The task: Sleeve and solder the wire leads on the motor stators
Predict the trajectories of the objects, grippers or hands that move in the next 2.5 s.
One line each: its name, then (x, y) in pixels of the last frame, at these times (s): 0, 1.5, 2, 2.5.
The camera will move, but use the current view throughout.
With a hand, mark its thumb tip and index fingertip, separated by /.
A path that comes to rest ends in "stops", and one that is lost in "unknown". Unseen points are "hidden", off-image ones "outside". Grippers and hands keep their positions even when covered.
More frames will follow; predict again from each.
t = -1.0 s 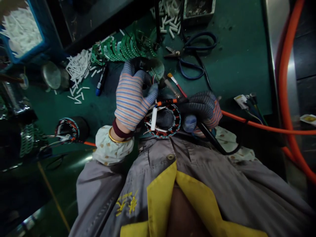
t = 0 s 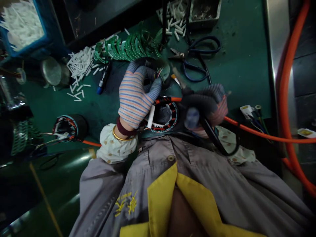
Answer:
left hand: (168, 79)/(154, 83) (163, 82)/(150, 81) (159, 82)/(152, 84) (160, 81)/(153, 84)
right hand: (181, 110)/(171, 98) (171, 112)/(170, 106) unknown

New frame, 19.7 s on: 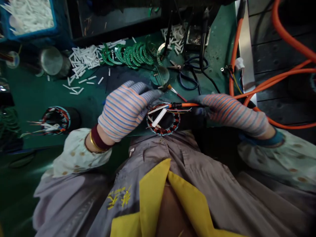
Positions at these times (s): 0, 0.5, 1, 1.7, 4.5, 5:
soldering iron: (205, 32) (205, 32) (205, 32) (205, 32) (184, 100) (182, 112)
white insulating sleeve: (101, 80) (101, 80) (124, 81) (153, 83) (160, 97) hidden
left hand: (153, 96)/(161, 91) (166, 103)/(166, 101) (150, 80)/(159, 82) (157, 79)/(154, 80) (164, 81)/(160, 88) (161, 94)/(153, 88)
right hand: (187, 103)/(187, 100) (186, 108)/(181, 109) (156, 91)/(156, 101) (154, 89)/(163, 101) (168, 91)/(162, 80) (173, 115)/(169, 116)

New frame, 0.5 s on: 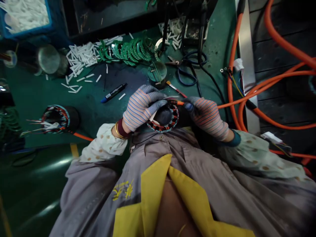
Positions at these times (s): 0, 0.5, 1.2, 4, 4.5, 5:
soldering iron: (203, 25) (203, 25) (203, 25) (182, 98) (180, 110) (185, 105)
curved green circuit board: (157, 71) (157, 71) (157, 71) (155, 73) (160, 77) (159, 77)
white insulating sleeve: (122, 96) (134, 90) (151, 80) (159, 94) hidden hidden
left hand: (164, 101)/(164, 99) (148, 76)/(158, 79) (155, 76)/(152, 77) (162, 78)/(158, 85) (160, 91)/(152, 85) (160, 87)/(150, 85)
right hand: (185, 106)/(180, 107) (154, 88)/(154, 98) (152, 86)/(162, 99) (167, 89)/(161, 77) (172, 113)/(168, 114) (167, 103)/(165, 100)

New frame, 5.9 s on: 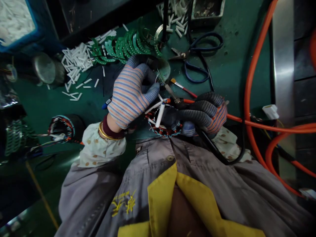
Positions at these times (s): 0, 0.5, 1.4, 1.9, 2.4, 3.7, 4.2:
soldering iron: (185, 112) (192, 108) (186, 112) (209, 100) (184, 97) hidden (188, 107)
white insulating sleeve: (160, 97) (162, 97) (163, 96) (164, 96) (151, 92) (155, 98) (156, 99)
left hand: (163, 85)/(152, 86) (160, 86)/(150, 86) (158, 85)/(154, 81) (161, 82)/(156, 80) (164, 80)/(150, 75) (162, 79)/(150, 76) (160, 81)/(154, 77)
right hand: (171, 112)/(173, 116) (175, 108)/(168, 99) (171, 115)/(169, 114) (195, 101)/(196, 92) (167, 85)/(164, 75) unknown

